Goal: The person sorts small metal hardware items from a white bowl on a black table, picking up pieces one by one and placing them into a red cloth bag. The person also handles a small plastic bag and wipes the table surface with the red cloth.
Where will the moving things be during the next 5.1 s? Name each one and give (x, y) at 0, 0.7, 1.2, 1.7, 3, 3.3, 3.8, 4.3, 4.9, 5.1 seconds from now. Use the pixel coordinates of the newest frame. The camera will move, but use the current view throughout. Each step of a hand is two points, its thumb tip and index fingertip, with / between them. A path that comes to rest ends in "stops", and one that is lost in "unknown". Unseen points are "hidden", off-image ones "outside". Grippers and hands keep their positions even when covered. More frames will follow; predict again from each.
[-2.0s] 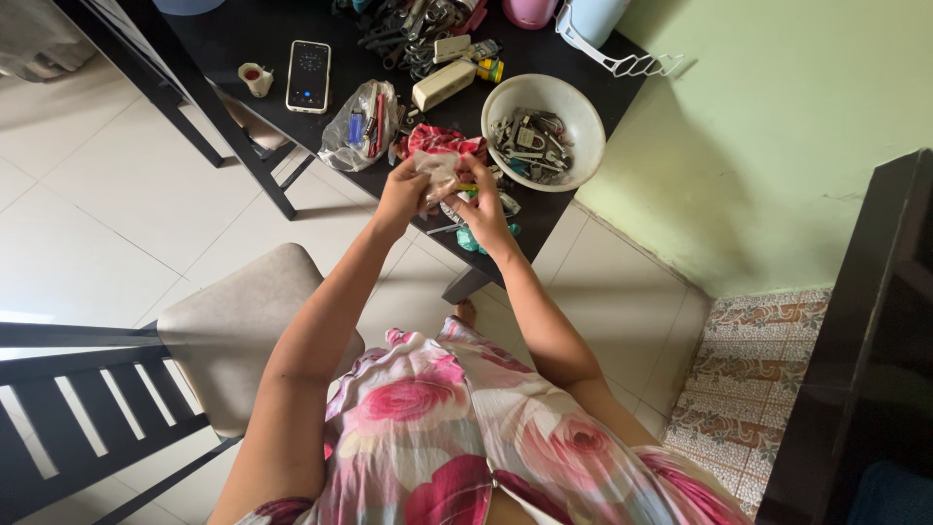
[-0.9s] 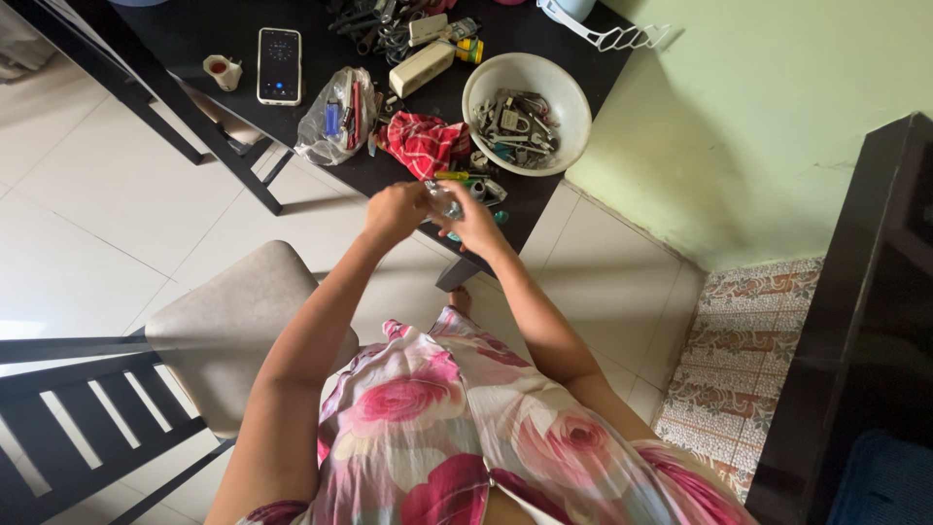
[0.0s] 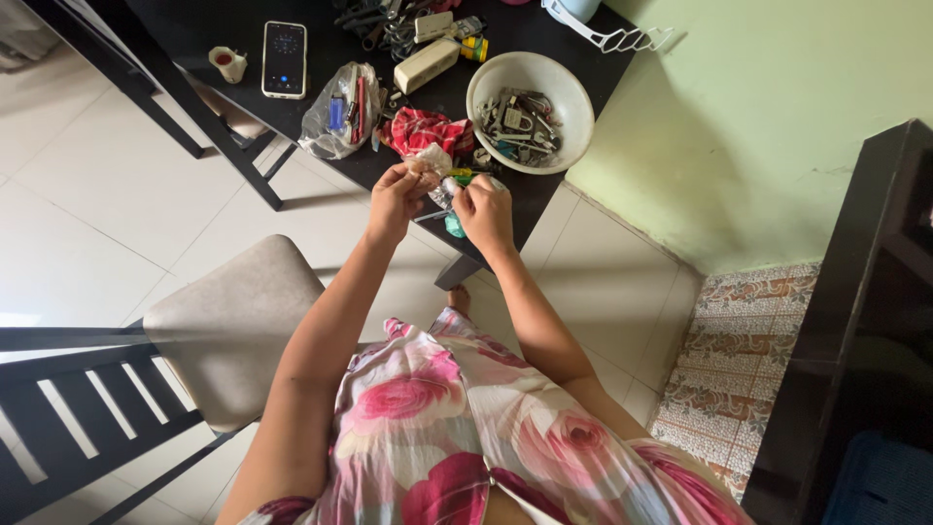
small clear plastic bag: (430, 165) (446, 179) (439, 192) (443, 191) hidden hidden hidden hidden hidden hidden
silver padlock: (516, 118) (516, 118) (516, 118) (516, 118) (473, 145) (482, 138) (406, 143) (375, 171) stops
red checked cloth: (426, 133) (426, 133) (426, 133) (426, 133) (426, 133) (426, 133) (426, 133) (405, 150) (415, 138) (388, 166)
left hand: (413, 172)/(417, 166) (424, 180)/(430, 173) (423, 196)/(440, 183) (443, 194)/(435, 174) (415, 183)/(408, 178) (392, 172)/(390, 170) (396, 155)/(403, 153) (372, 171)/(376, 169) (377, 178)/(381, 169) (395, 177)/(397, 160)
right hand: (461, 187)/(466, 203) (470, 184)/(465, 161) (446, 189)/(443, 168) (448, 189)/(447, 185) (474, 164)/(478, 131) (482, 142)/(503, 129) (415, 151)/(429, 128) (425, 162)/(435, 137) (432, 146)/(434, 141) (388, 178)/(398, 144)

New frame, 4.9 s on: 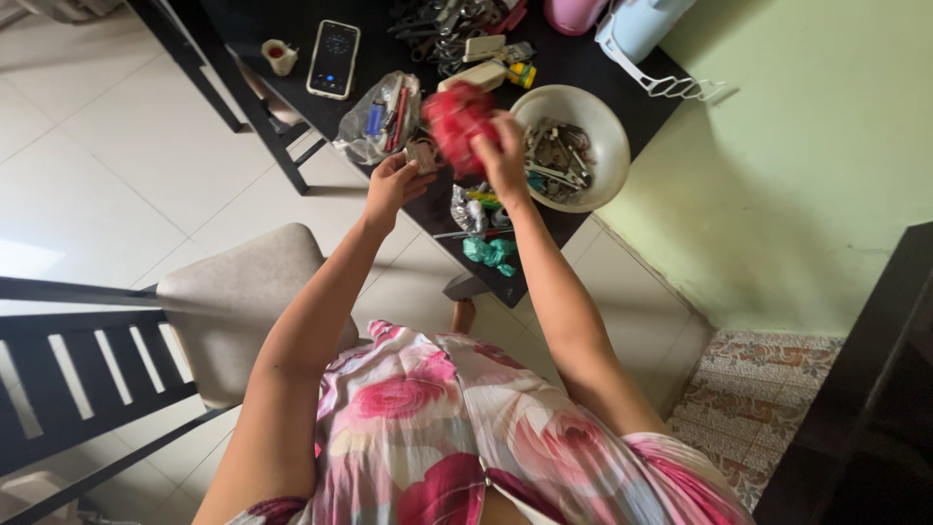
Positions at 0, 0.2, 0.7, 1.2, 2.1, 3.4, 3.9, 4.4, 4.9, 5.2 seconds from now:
silver padlock: (420, 155) (425, 151) (438, 142) (434, 154) (448, 178) hidden hidden hidden hidden (423, 183)
red checked cloth: (462, 127) (432, 150) (466, 146) (456, 165) (411, 99) (411, 99) (411, 99) (411, 99) (411, 99) (400, 99)
shiny silver wrench: hidden hidden hidden hidden hidden (529, 126) (441, 119) (361, 129) (365, 121) (360, 129)
left hand: (413, 164)/(418, 156) (432, 165)/(436, 149) (432, 147)/(437, 135) (428, 152)/(432, 146) (444, 175)/(446, 168) (457, 156)/(454, 147) (430, 150)/(435, 148) (366, 152)/(372, 150) (369, 143)/(375, 141) (367, 157)/(374, 153)
right hand: (474, 139)/(476, 134) (429, 164)/(442, 132) (491, 128)/(475, 112) (452, 131)/(458, 158) (567, 127)/(564, 125) (523, 127)/(527, 129) (466, 116)/(463, 115) (404, 162)/(416, 129) (436, 172)/(428, 159) (400, 131)/(406, 90)

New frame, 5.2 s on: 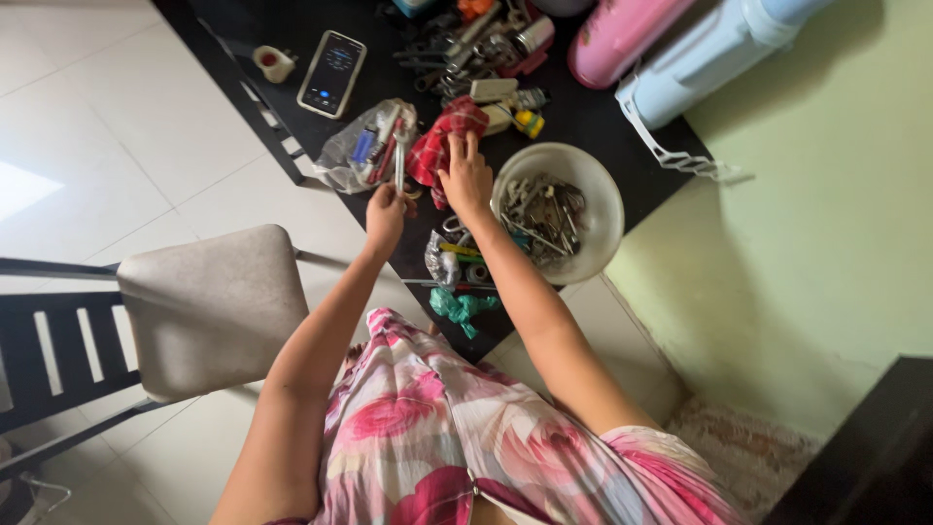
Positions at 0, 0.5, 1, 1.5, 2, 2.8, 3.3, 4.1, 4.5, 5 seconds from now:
red checked cloth: (445, 141) (443, 147) (444, 173) (456, 221) (487, 222) (496, 231) (506, 231) (512, 230) (505, 220) (486, 231)
shiny silver wrench: (399, 163) (385, 171) (413, 192) (443, 213) (474, 235) hidden hidden hidden hidden (480, 185)
left hand: (402, 191)/(409, 189) (385, 199)/(390, 191) (431, 228)/(442, 221) (441, 260)/(452, 249) (460, 252)/(472, 246) (482, 251)/(484, 215) (503, 221)/(515, 218) (513, 223)/(521, 215) (493, 203)/(502, 205) (479, 199)/(495, 189)
right hand: (439, 172)/(452, 135) (452, 140)/(464, 127) (443, 180)/(461, 156) (461, 211)/(460, 210) (518, 223)/(491, 217) (495, 231)/(489, 231) (504, 234)/(496, 236) (520, 231)/(500, 236) (503, 233)/(516, 207) (480, 236)/(485, 217)

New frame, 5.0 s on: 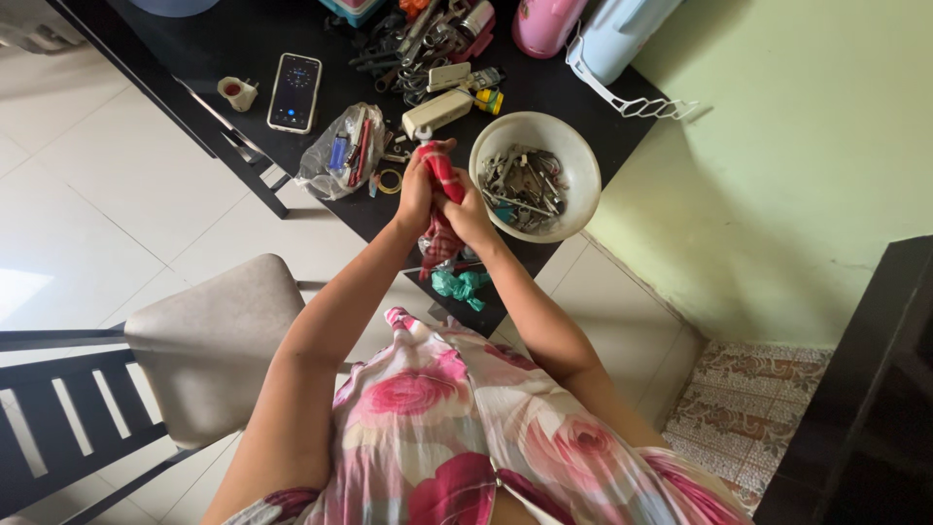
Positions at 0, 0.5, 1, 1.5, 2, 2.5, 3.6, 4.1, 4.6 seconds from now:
red checked cloth: (440, 187) (495, 194) (569, 195) (576, 200) (576, 215) (528, 143) (518, 155) (498, 171) (489, 179)
left hand: (428, 158)/(442, 145) (429, 144)/(440, 144) (462, 226)/(473, 224) (515, 172)/(508, 173) (507, 156)/(503, 156) (518, 172)/(526, 160) (479, 213)/(484, 193) (475, 219)/(484, 203) (461, 202)/(466, 187)
right hand: (434, 191)/(436, 173) (497, 181)/(499, 176) (591, 179)/(594, 174) (596, 191)/(596, 188) (602, 204)/(604, 203) (530, 146)/(538, 130) (542, 141)/(529, 141) (534, 147)/(509, 139) (487, 175)/(485, 170)

